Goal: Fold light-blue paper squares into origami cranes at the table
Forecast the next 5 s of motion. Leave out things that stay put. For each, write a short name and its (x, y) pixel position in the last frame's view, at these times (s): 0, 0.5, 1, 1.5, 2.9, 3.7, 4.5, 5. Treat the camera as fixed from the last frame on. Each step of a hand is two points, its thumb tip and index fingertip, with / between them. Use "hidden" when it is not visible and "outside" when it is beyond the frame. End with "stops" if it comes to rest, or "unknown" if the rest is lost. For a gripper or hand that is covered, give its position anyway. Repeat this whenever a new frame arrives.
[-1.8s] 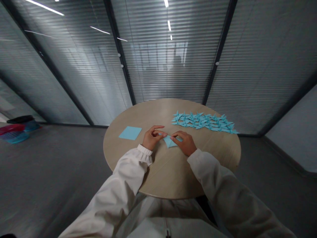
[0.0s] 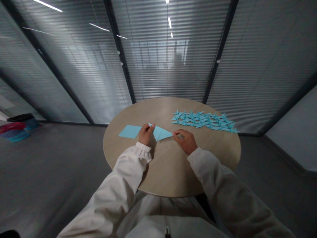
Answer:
light-blue partly folded origami paper: (160, 134) (160, 133) (169, 142) (162, 133) (165, 138) (168, 136) (165, 138) (168, 138)
left hand: (155, 125)/(153, 130) (154, 125)/(150, 130) (168, 137)/(167, 137) (158, 127)/(156, 127) (160, 129)/(151, 125) (165, 133)/(168, 126) (165, 132)/(164, 134) (166, 137)/(166, 134)

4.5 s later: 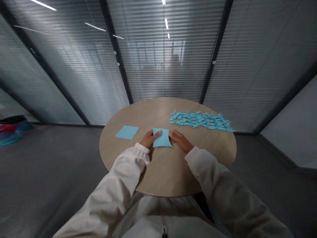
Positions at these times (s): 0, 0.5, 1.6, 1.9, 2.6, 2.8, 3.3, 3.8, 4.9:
light-blue partly folded origami paper: (162, 138) (165, 139) (162, 138) (166, 127) (168, 134) stops
left hand: (163, 132)/(162, 134) (164, 137)/(163, 134) (163, 134)/(164, 135) (161, 130)/(157, 122) (166, 137)/(163, 127) (166, 139)/(165, 128) (167, 138)/(161, 123) (166, 138)/(159, 122) (166, 140)/(159, 122)
right hand: (169, 134)/(169, 136) (172, 136)/(172, 136) (171, 138)/(166, 136) (174, 132)/(173, 131) (170, 136)/(174, 132) (169, 137)/(172, 131) (169, 137)/(173, 135) (169, 137)/(171, 135) (168, 138)/(167, 139)

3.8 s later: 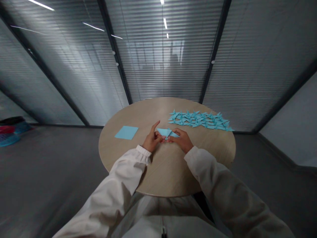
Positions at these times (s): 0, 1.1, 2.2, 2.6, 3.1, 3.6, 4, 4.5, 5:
light-blue partly folded origami paper: (167, 134) (165, 135) (166, 136) (166, 136) (167, 136) (167, 139) stops
left hand: (165, 138)/(158, 122) (166, 140)/(159, 122) (167, 140)/(164, 135) (167, 139)/(163, 136) (165, 136)/(164, 133) stops

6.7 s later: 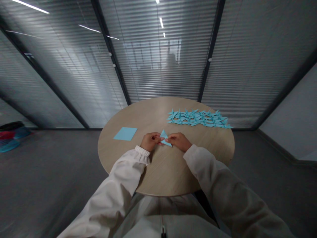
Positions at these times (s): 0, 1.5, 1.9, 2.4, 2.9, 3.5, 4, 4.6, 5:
left hand: (165, 140)/(163, 139) (165, 138)/(164, 137) (164, 137)/(165, 138) (165, 141)/(161, 126) (165, 139)/(165, 130) (163, 136)/(165, 131) (163, 135)/(164, 133) (161, 134)/(160, 126) (165, 138)/(162, 131)
right hand: (166, 140)/(168, 143) (168, 133)/(168, 136) (169, 134)/(169, 135) (170, 133)/(170, 135) (168, 135)/(169, 133) stops

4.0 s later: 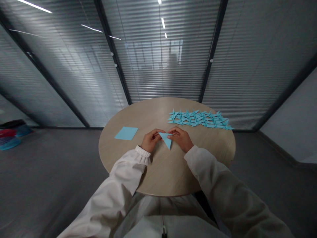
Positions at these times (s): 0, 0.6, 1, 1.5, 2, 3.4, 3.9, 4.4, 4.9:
left hand: (164, 136)/(165, 134) (162, 135)/(161, 126) (165, 139)/(163, 131) (164, 136)/(164, 134) (164, 136)/(163, 135) (164, 138)/(163, 138) (164, 137)/(162, 136) (167, 140)/(165, 139) (165, 137)/(163, 137)
right hand: (168, 137)/(169, 133) (169, 135)/(170, 133) (169, 135)/(170, 133) (168, 136)/(168, 135) (168, 136)/(168, 135) (166, 141)/(167, 143) (166, 142)/(166, 144) (166, 145)/(168, 147) (165, 140)/(165, 140)

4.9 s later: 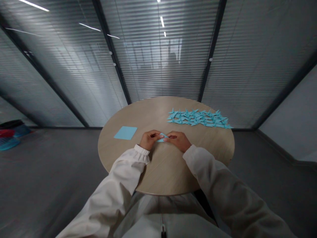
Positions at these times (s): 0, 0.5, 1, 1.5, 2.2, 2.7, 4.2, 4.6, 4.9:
left hand: (164, 137)/(162, 136) (165, 136)/(163, 135) (164, 136)/(163, 137) (164, 137)/(163, 138) (162, 134)/(164, 130) (163, 135)/(164, 133) (164, 139)/(165, 134) (162, 139)/(163, 136) (164, 138)/(164, 137)
right hand: (165, 139)/(165, 139) (166, 138)/(166, 139) (165, 141)/(165, 141) (165, 141)/(165, 141) (171, 132)/(169, 134) (171, 131)/(171, 134) (171, 132)/(171, 135) (167, 138)/(168, 133) (166, 139)/(167, 136)

